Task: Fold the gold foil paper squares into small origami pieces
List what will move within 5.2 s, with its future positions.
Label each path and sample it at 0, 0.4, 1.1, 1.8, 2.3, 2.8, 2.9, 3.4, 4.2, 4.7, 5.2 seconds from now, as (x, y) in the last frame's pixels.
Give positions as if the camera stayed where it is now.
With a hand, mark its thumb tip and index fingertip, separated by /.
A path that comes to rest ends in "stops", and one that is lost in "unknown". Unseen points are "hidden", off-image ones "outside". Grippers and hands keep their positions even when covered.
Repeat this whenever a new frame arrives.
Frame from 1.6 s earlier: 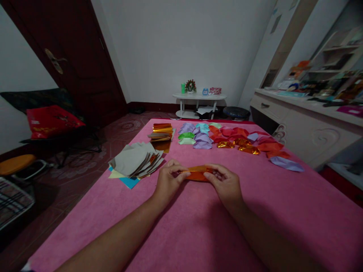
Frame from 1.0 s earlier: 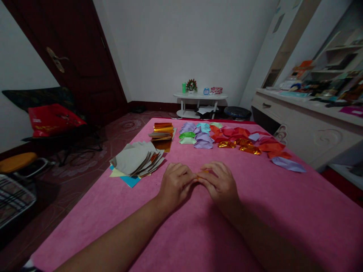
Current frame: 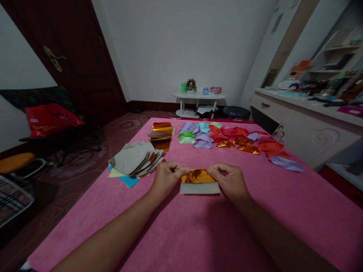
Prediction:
gold foil paper square: (200, 181) (197, 163) (198, 176) (196, 173) (196, 183) (194, 178) (194, 177) (194, 178) (193, 179) (194, 182) (195, 172)
left hand: (189, 169)/(183, 176) (186, 165)/(185, 169) (185, 173)/(185, 177) (190, 170)/(189, 172) (188, 178)/(193, 172) (182, 210)/(198, 184) (187, 199)/(196, 183) (186, 178)/(186, 174) (191, 184)/(185, 158) (194, 177)/(189, 178) (185, 166)/(177, 175)
right hand: (207, 169)/(208, 175) (207, 168)/(204, 162) (212, 168)/(211, 157) (206, 170)/(207, 168) (209, 177)/(204, 179) (208, 198)/(202, 187) (205, 187)/(204, 188) (205, 180)/(208, 184) (200, 185)/(202, 183) (196, 180)/(202, 184) (200, 175)/(210, 182)

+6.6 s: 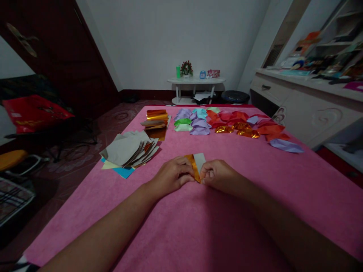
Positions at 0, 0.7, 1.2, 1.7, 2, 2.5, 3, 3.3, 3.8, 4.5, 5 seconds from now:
gold foil paper square: (196, 165) (197, 166) (197, 165) (197, 165) (197, 163) (198, 162) (197, 162) (197, 161) (199, 165) (213, 180) (197, 184)
left hand: (195, 179)/(196, 178) (195, 176)/(191, 176) (195, 174)/(196, 174) (198, 180)/(200, 181) (197, 177)/(197, 178) (198, 181)/(198, 182) (200, 181)/(202, 181) (203, 183)/(201, 180) (205, 183)/(201, 180) (201, 177)/(197, 170) (193, 169)/(192, 169)
right hand: (207, 178)/(203, 182) (208, 182)/(205, 186) (206, 178)/(206, 181) (219, 180)/(207, 179) (214, 172)/(203, 174) (204, 171)/(202, 172) (204, 170)/(201, 166) (202, 165)/(200, 157) (192, 151)/(190, 147) (228, 170)/(227, 175) (217, 190)/(214, 187)

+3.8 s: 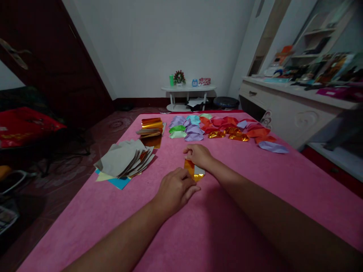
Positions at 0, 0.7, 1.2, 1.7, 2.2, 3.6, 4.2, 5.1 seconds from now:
gold foil paper square: (195, 170) (208, 185) (193, 190) (193, 187) (193, 184) (193, 180) (192, 180) (179, 191)
left hand: (200, 188)/(196, 186) (197, 182)/(193, 176) (188, 175)/(188, 175) (199, 172)/(201, 178) (192, 203)/(194, 191) (184, 183)/(186, 190) (196, 165)/(199, 166) (169, 180)/(171, 181)
right hand: (187, 157)/(185, 153) (222, 174)/(221, 178) (212, 194)/(209, 192) (209, 181)/(202, 184) (205, 195)/(203, 194) (199, 188)/(201, 189) (197, 189)/(199, 189) (201, 195)/(195, 200)

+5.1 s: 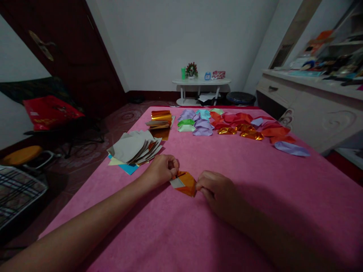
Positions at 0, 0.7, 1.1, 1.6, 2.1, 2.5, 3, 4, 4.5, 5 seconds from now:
gold foil paper square: (184, 183) (181, 189) (182, 189) (180, 189) (179, 189) (189, 183) (189, 180) (186, 177) (189, 171) (190, 173)
left hand: (174, 171)/(177, 172) (173, 193)/(180, 190) (167, 196)/(184, 186) (164, 192)/(177, 188) (171, 192)/(176, 192) (181, 198)/(185, 193) (179, 191)/(187, 184) (178, 177)/(174, 178) (189, 171)/(183, 170) (186, 165)/(184, 175)
right hand: (206, 189)/(199, 193) (191, 196)/(189, 196) (193, 202)/(191, 200) (194, 196)/(190, 197) (195, 195)/(192, 202) (208, 183)/(200, 182) (203, 183)/(199, 187) (196, 174)/(199, 176) (193, 169)/(196, 172) (193, 166)/(193, 176)

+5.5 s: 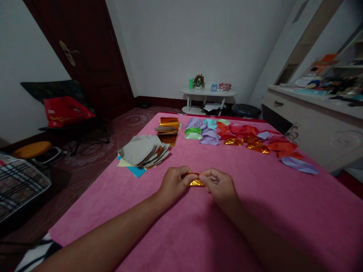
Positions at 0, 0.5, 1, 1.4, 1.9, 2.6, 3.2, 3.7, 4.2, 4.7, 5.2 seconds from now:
gold foil paper square: (196, 181) (200, 172) (200, 173) (199, 172) (198, 175) (197, 177) (198, 181) (196, 180) (198, 181) (197, 182) (196, 176)
left hand: (197, 176)/(194, 181) (190, 169)/(190, 168) (197, 179)/(198, 169) (193, 174)/(198, 168) (188, 174)/(194, 171) (193, 174)/(187, 183) (193, 173)/(188, 186) (190, 170)/(187, 187) (191, 172)/(187, 188) (191, 171)/(187, 189) (188, 169)/(185, 185)
right hand: (199, 177)/(200, 180) (210, 169)/(211, 175) (208, 169)/(211, 175) (208, 169)/(210, 175) (206, 176)/(202, 174) (205, 173)/(204, 181) (204, 175)/(206, 186) (204, 175)/(209, 196) (206, 174)/(212, 197) (207, 173)/(212, 197) (205, 174)/(206, 184)

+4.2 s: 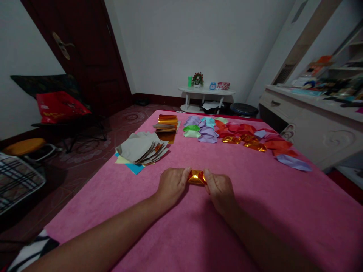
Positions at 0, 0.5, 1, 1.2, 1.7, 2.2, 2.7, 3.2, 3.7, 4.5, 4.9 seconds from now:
gold foil paper square: (197, 178) (196, 178) (195, 173) (196, 171) (235, 151) (257, 149) stops
gold foil paper square: (136, 147) (136, 147) (136, 147) (136, 147) (136, 147) (136, 147) (136, 147) (140, 143) (137, 143) (196, 156) (199, 173)
left hand: (190, 168)/(186, 184) (190, 168)/(185, 185) (187, 166)/(183, 181) (188, 165)/(184, 180) (193, 170)/(189, 180) (193, 171)/(189, 181) (190, 169)/(190, 175) (144, 153)/(137, 151) (143, 157)/(138, 158) (181, 169)/(184, 167) (187, 186)/(196, 182)
right hand: (205, 170)/(211, 193) (205, 170)/(210, 193) (204, 171)/(204, 180) (205, 173)/(203, 170) (247, 152)/(247, 151) (268, 150)/(270, 148) (212, 167)/(208, 166) (205, 171)/(201, 174) (205, 170)/(201, 173) (205, 174)/(205, 155) (212, 181)/(202, 180)

